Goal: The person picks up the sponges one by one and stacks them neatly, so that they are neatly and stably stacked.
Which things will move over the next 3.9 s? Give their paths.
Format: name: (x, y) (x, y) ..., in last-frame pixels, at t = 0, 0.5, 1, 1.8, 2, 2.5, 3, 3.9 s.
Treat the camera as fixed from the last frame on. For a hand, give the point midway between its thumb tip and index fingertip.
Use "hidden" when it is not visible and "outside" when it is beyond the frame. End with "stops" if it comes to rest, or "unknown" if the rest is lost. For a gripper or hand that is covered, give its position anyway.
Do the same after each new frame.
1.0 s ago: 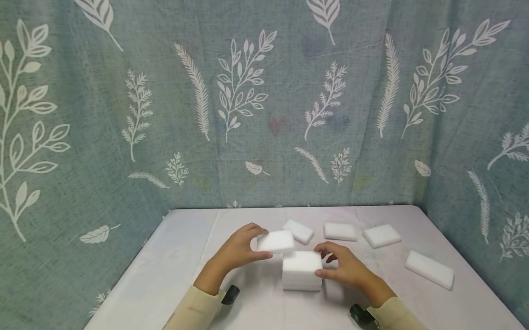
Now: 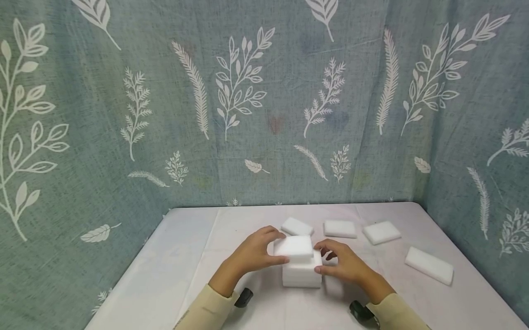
white rectangular sponge: (293, 247) (299, 251) (302, 253) stops
left hand: (278, 247) (283, 251) (286, 253) (286, 256) (284, 257) (284, 257) (284, 255) (280, 255)

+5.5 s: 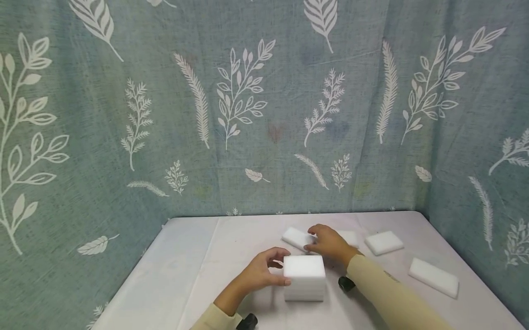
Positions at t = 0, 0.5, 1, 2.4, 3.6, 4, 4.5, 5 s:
white rectangular sponge: (298, 239) (297, 239) (303, 241) (317, 239) (307, 258) stops
right hand: (296, 239) (293, 241) (300, 242) (318, 242) (308, 260) stops

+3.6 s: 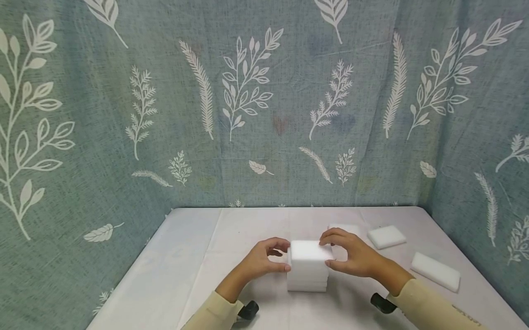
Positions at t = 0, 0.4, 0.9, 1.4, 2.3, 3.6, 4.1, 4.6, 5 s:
right hand: (312, 252) (309, 254) (309, 254) (309, 255) (310, 253) (326, 240) (333, 236) (336, 233) (337, 234)

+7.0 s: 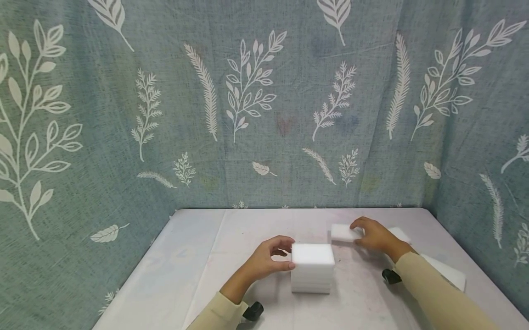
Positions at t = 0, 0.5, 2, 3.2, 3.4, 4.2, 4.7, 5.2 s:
white rectangular sponge: (347, 233) (344, 233) (332, 228) (326, 232) (325, 235) (317, 245) (315, 247) (313, 249)
right hand: (341, 234) (338, 235) (327, 231) (321, 236) (320, 239) (313, 248) (311, 250) (309, 252)

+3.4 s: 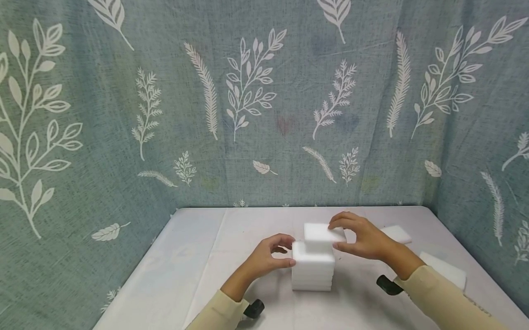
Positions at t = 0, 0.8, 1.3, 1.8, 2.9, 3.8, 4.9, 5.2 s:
white rectangular sponge: (325, 234) (317, 243) (315, 246) stops
right hand: (320, 237) (313, 246) (311, 249) (310, 250) (308, 248) (313, 242) (341, 230) (347, 230)

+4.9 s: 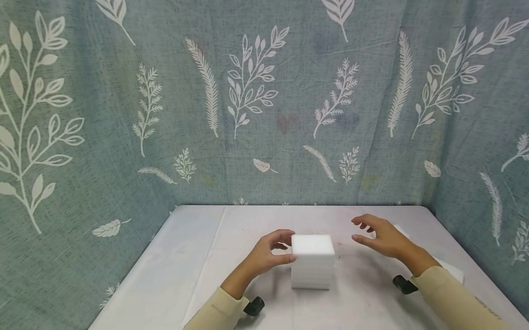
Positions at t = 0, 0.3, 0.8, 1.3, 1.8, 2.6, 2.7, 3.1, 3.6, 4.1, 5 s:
white rectangular sponge: (400, 230) (400, 230) (400, 230) (400, 230) (388, 234) (387, 235) (386, 235) (384, 234) (382, 232) (375, 232) (364, 228)
right hand: (341, 229) (348, 229) (359, 229) (369, 228) (379, 230) (383, 235) (382, 235) (381, 234) (376, 233) (367, 232) (352, 228)

